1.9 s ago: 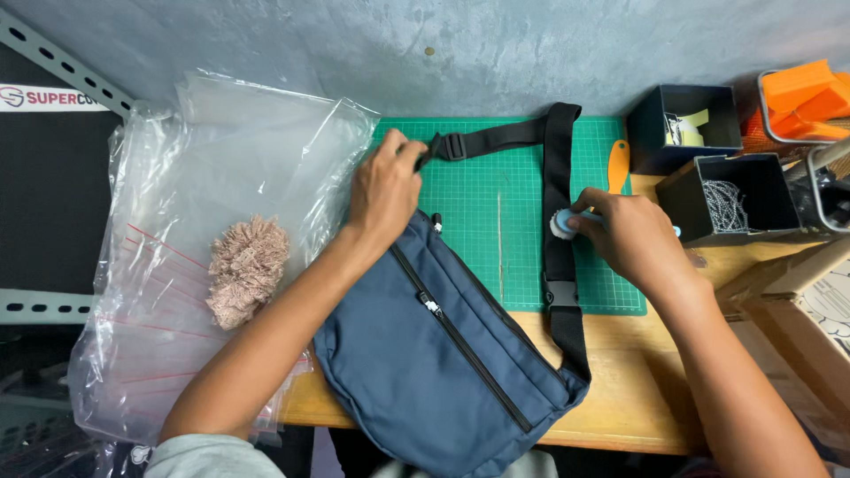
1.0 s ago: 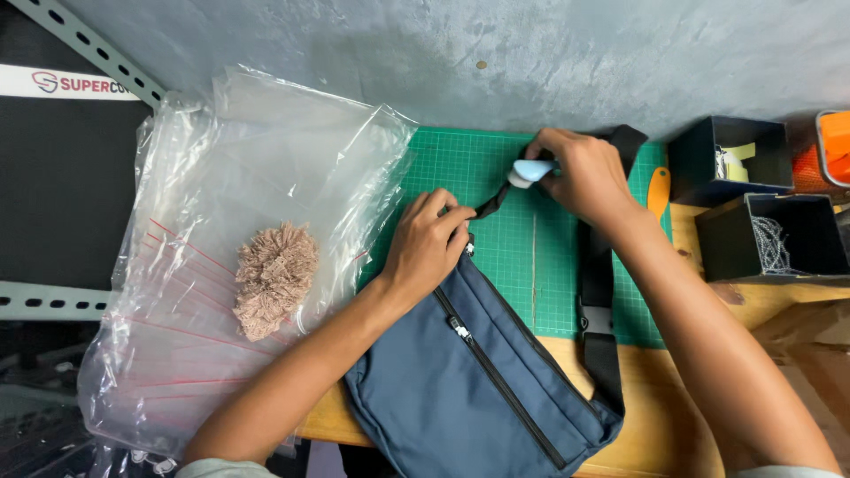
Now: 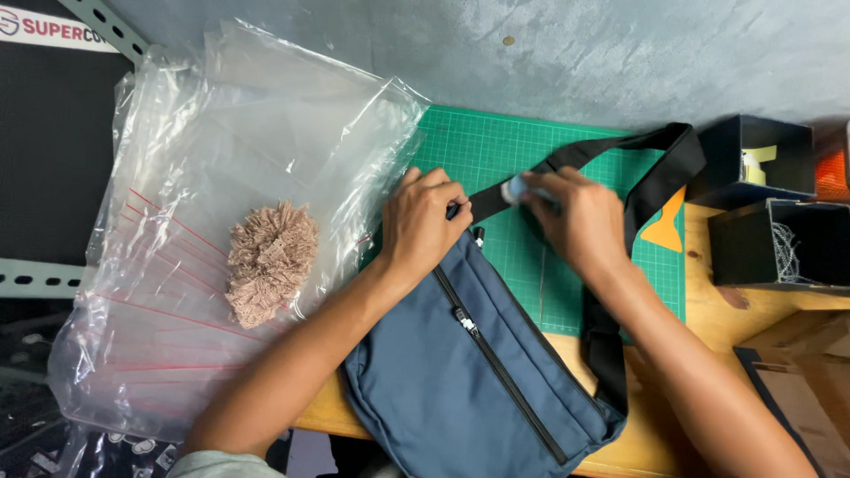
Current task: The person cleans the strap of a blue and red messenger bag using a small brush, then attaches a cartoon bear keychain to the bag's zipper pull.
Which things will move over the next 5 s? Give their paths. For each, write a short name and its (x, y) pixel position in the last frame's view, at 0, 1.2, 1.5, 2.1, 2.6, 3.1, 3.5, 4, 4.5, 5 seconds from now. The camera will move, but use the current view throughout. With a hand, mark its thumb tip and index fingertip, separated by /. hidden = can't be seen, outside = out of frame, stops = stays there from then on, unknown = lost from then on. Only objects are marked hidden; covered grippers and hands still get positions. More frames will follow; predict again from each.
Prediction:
blue and red messenger bag: (475, 365) (472, 366) (472, 368) (473, 362) (471, 370) (468, 368) (474, 373) (471, 380) (466, 379) (482, 370)
small light blue brush: (538, 195) (580, 179) (585, 170) (596, 205) (500, 213) (536, 192) (534, 195) (583, 176) (663, 231) (689, 233)
left hand: (466, 208)/(459, 208) (471, 210)/(460, 204) (477, 227)/(473, 210) (463, 215)/(466, 222) (456, 232)/(458, 239) (454, 236)/(460, 239) (455, 245)/(458, 242) (452, 259)/(457, 253) (547, 191)/(544, 142) (425, 90)/(460, 73)
right hand: (529, 202)/(525, 186) (568, 182)/(568, 169) (556, 190)/(560, 158) (590, 220)/(585, 194) (478, 217)/(478, 187) (525, 199)/(529, 180) (524, 200)/(527, 183) (563, 176)/(568, 158) (636, 219)/(654, 203) (663, 235)/(714, 185)

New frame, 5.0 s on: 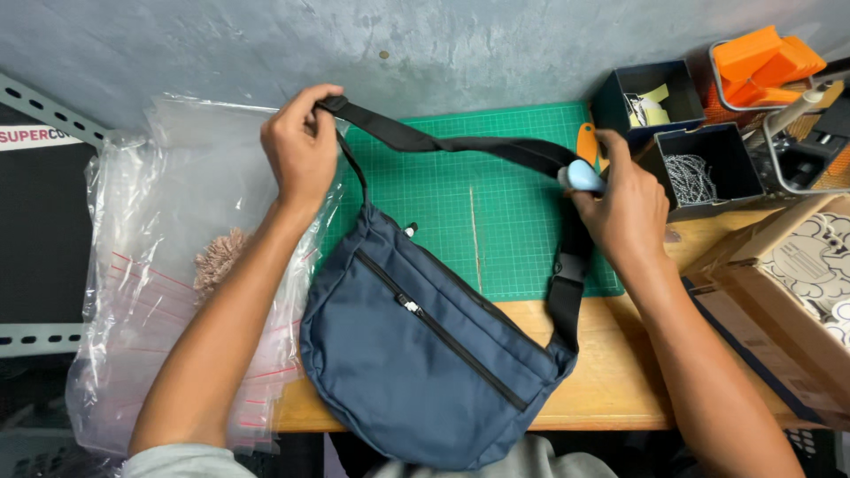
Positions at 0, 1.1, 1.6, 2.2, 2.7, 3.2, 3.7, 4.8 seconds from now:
small light blue brush: (592, 183) (581, 207) (589, 227) (439, 151) (574, 183) (583, 197) (556, 179) (566, 150)
left hand: (315, 114)/(340, 93) (285, 124)/(298, 105) (312, 132)/(329, 119) (383, 158)/(381, 152) (387, 158)/(384, 152) (394, 122)/(388, 117) (495, 225)/(501, 185) (435, 189)/(444, 177)
right hand: (572, 190)/(601, 134) (549, 215)/(582, 205) (601, 231)/(576, 213) (435, 150)/(427, 130) (564, 187)/(562, 186) (577, 200)/(575, 194) (545, 185)/(539, 173) (563, 162)/(550, 144)

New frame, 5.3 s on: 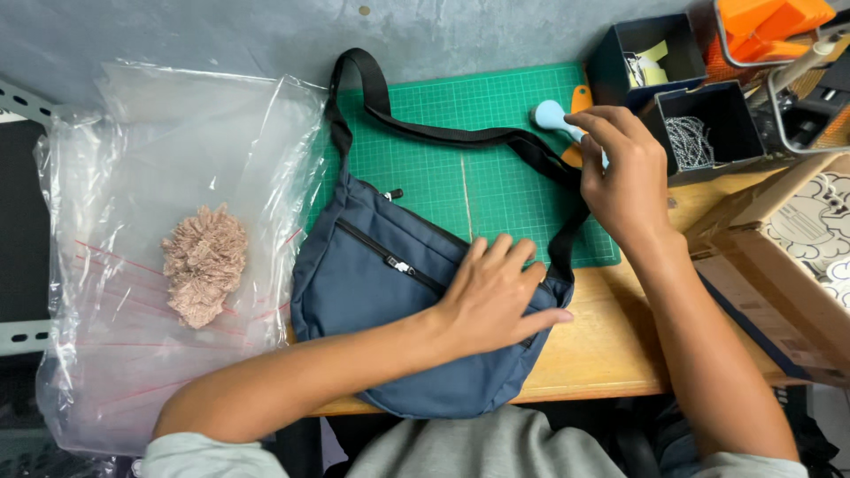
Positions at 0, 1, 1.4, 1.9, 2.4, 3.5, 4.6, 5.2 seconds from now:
blue and red messenger bag: (418, 308) (420, 235) (464, 282) (463, 284) (465, 289) (458, 300) (452, 303) (450, 300)
left hand: (568, 317)/(536, 278) (179, 94)/(200, 84) (344, 209)/(322, 185) (324, 217)/(325, 225) (342, 191)/(326, 149) (496, 109)/(490, 66) (509, 119)/(503, 93) (370, 29)/(361, 11)
right hand: (589, 137)/(566, 119) (550, 168)/(528, 148) (550, 226)/(572, 229) (561, 230)/(605, 252) (570, 188)/(604, 229) (575, 164)/(553, 128) (555, 139)/(558, 115) (542, 182)/(544, 164)

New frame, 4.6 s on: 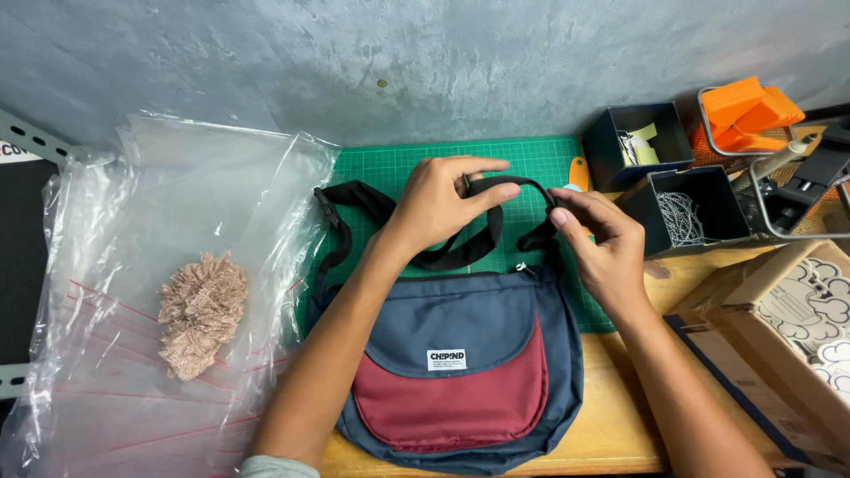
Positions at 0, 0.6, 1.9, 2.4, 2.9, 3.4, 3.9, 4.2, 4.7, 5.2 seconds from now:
blue and red messenger bag: (449, 365) (448, 362) (452, 328) (409, 309) (445, 302) (443, 321) (433, 322) (426, 314) (422, 329) (416, 325)
left hand: (512, 191)/(507, 166) (386, 101)/(378, 84) (183, 162)/(192, 163) (49, 168)/(95, 186) (148, 179)/(165, 168) (171, 214)/(165, 214) (127, 195)/(149, 210) (111, 169)/(141, 192) (101, 150)/(142, 189) (75, 146)/(119, 182)
right hand: (554, 210)/(556, 188) (542, 249)/(543, 232) (602, 197)/(595, 202) (589, 202)/(570, 207) (635, 196)/(599, 192) (619, 202)/(598, 206) (605, 204)/(585, 213) (608, 205)/(582, 208) (583, 232)/(574, 247) (576, 234)/(573, 256)

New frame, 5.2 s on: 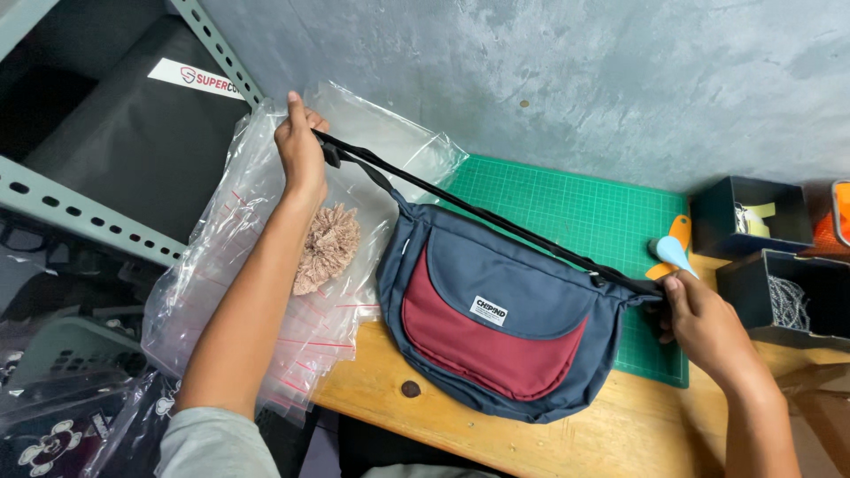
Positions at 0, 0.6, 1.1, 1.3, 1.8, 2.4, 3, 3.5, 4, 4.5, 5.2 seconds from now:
blue and red messenger bag: (495, 315) (500, 319) (499, 322) (501, 320) (503, 321) (499, 320) (500, 319) (500, 318) (500, 320) (500, 317) (506, 335)
left hand: (289, 94)/(305, 128) (353, 61)/(358, 109) (408, 172)/(405, 132) (414, 176)/(417, 124) (512, 256)/(520, 226) (487, 218)/(474, 207) (476, 216)/(465, 214) (475, 221)/(475, 206) (476, 221)/(492, 204) (508, 251)/(509, 241) (532, 261)/(524, 259)
right hand: (670, 280)/(659, 302) (516, 269)/(544, 188) (525, 215)/(525, 215) (519, 227)/(520, 219) (540, 202)/(532, 196) (538, 210)/(544, 200) (556, 250)/(578, 241) (564, 249)/(568, 213) (543, 257)/(551, 202) (533, 240)/(538, 222) (550, 275)/(553, 265)

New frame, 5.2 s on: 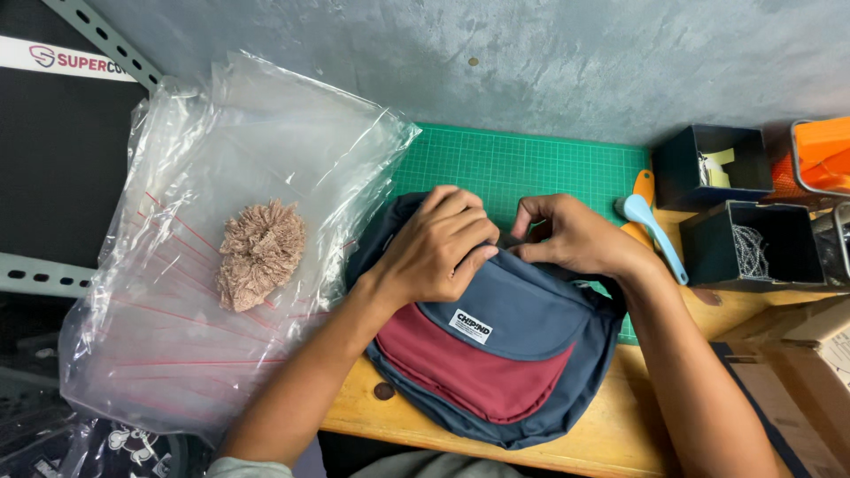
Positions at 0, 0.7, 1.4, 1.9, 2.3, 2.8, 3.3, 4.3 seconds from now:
blue and red messenger bag: (478, 329) (480, 338) (479, 337) (478, 331) (483, 314) (486, 320) (490, 315) (477, 300)
left hand: (498, 249)/(490, 246) (498, 249)/(495, 245) (484, 263)/(465, 248) (482, 244)/(467, 233) (466, 238)/(441, 235) (481, 257)/(484, 213) (474, 230)/(483, 196) (603, 282)/(603, 249)
right hand: (518, 257)/(521, 245) (511, 244)/(519, 277) (551, 290)/(543, 290) (558, 299)/(550, 294) (546, 258)/(554, 247) (473, 290)/(483, 234) (473, 275)/(482, 224) (746, 232)/(747, 236)

